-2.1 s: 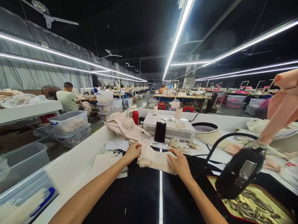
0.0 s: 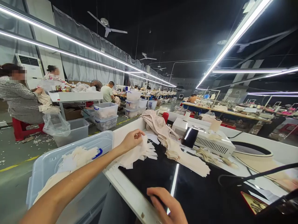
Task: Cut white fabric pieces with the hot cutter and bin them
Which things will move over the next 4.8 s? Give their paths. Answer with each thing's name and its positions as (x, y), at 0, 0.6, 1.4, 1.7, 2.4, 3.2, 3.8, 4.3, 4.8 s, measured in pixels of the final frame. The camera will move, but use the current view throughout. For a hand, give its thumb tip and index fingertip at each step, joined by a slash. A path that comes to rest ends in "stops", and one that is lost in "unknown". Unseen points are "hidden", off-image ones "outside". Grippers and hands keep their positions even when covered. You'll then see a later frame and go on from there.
white fabric piece: (134, 149) (160, 218) outside outside (183, 189) (183, 200) stops
left hand: (142, 139)/(145, 137) (167, 192)/(165, 191) (184, 222)/(158, 218) (186, 217)/(162, 216) (193, 192)/(187, 187) (190, 216)/(189, 216) stops
right hand: (153, 198)/(148, 191) (160, 211)/(157, 214) outside outside (201, 203)/(192, 202) (214, 211)/(209, 209) (217, 218)/outside outside outside

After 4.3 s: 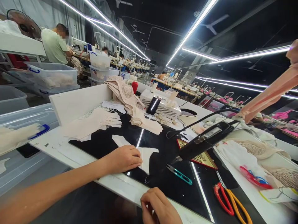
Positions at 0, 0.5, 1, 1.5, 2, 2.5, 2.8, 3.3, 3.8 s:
black handheld hot cutter: (205, 141) (205, 141) (205, 141) (205, 141) (205, 141) (205, 141) (205, 141) (210, 142) (216, 143)
left hand: (141, 163)/(141, 165) (140, 165)/(141, 165) (141, 166)/(141, 167) (141, 166)/(141, 167) (140, 164)/(142, 167) (135, 162)/(142, 165) (135, 163)/(142, 167) (141, 171)/(143, 169) (145, 177)/(141, 178)
right hand: (145, 199)/(141, 207) (144, 198)/(133, 195) (164, 161)/(156, 156) (154, 170)/(150, 166) (157, 183)/(152, 177) (155, 182)/(149, 178) (168, 181)/(160, 175) (188, 145)/(207, 132) (185, 139)/(194, 139)

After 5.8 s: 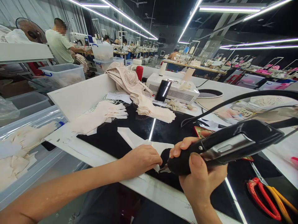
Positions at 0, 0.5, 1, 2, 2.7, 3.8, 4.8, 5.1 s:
black handheld hot cutter: (221, 147) (218, 147) (216, 147) (219, 148) (225, 144) (220, 145) (247, 135) (242, 128)
left hand: (159, 165)/(159, 167) (156, 169)/(158, 170) (156, 169)/(157, 170) (155, 170)/(157, 169) (155, 169)/(156, 168) (155, 169)/(157, 168) (154, 176)/(157, 171) (158, 168)/(161, 167)
right hand: (188, 148)/(202, 134) (188, 148)/(203, 136) (189, 149)/(203, 137) (189, 148)/(204, 135) (193, 143)/(208, 132) (190, 144)/(203, 132) (211, 135)/(223, 126) (211, 127)/(221, 126)

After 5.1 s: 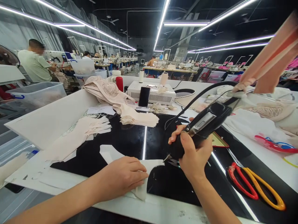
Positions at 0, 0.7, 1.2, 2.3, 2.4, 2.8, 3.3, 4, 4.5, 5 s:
white fabric piece: (130, 163) (123, 162) stops
black handheld hot cutter: (200, 128) (201, 127) (193, 125) (195, 128) (195, 128) (195, 126) (200, 129) (200, 129) (200, 129) (197, 126)
left hand: (145, 181)/(148, 179) (155, 168)/(160, 163) (157, 167)/(160, 162) (157, 169)/(162, 163) (158, 169)/(162, 163) (157, 170)/(160, 163) (157, 170)/(159, 163) (157, 168)/(158, 164) (157, 170)/(157, 165) (157, 170)/(155, 168)
right hand: (180, 130)/(189, 126) (178, 130)/(188, 126) (173, 128)/(184, 123) (177, 130)/(186, 121) (177, 130)/(186, 120) (177, 129)/(186, 121) (180, 132)/(188, 123) (179, 133)/(189, 125) (179, 133)/(188, 124) (178, 129)/(187, 121)

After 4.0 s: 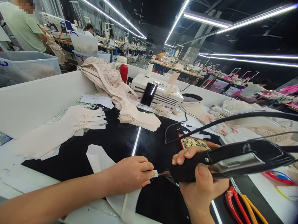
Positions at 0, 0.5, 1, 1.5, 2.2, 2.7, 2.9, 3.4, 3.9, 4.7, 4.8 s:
black handheld hot cutter: (228, 162) (227, 161) (222, 155) (231, 162) (230, 163) (231, 165) (230, 164) (217, 154) (212, 154) (219, 158) (218, 156)
left hand: (152, 181)/(153, 175) (151, 182)/(152, 176) (151, 182)/(149, 178) (152, 182)/(152, 177) (146, 173)/(149, 178) (142, 169)/(140, 177) stops
right hand: (196, 159)/(207, 147) (196, 158)/(207, 146) (195, 151)/(206, 141) (199, 156)/(212, 145) (194, 159)/(208, 148) (194, 159)/(209, 148) (194, 160)/(209, 148) (188, 150)/(200, 141) (183, 151)/(197, 141) (190, 154)/(203, 144) (187, 152)/(201, 144)

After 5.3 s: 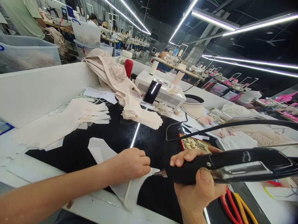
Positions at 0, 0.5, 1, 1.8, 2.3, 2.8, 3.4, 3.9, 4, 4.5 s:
white fabric piece: (118, 161) (118, 160) (118, 160) (118, 162) (123, 165) (123, 160) (123, 160) (121, 157) stops
black handheld hot cutter: (230, 167) (237, 168) (237, 168) (237, 172) (233, 164) (242, 174) (246, 183) (238, 172) (230, 165) (220, 158)
left hand: (143, 165)/(141, 173) (142, 165)/(141, 172) (141, 164)/(141, 172) (141, 168)/(143, 176) (137, 186)/(138, 192) (135, 178)/(139, 180) (145, 210)/(150, 177) (145, 212)/(150, 179) stops
right hand: (199, 162)/(209, 150) (202, 161)/(217, 150) (201, 160)/(216, 150) (197, 164)/(213, 155) (198, 159)/(210, 148) (197, 166)/(215, 154) (199, 174)/(216, 162) (201, 169)/(211, 154) (197, 163)/(207, 150) (188, 155)/(198, 145)

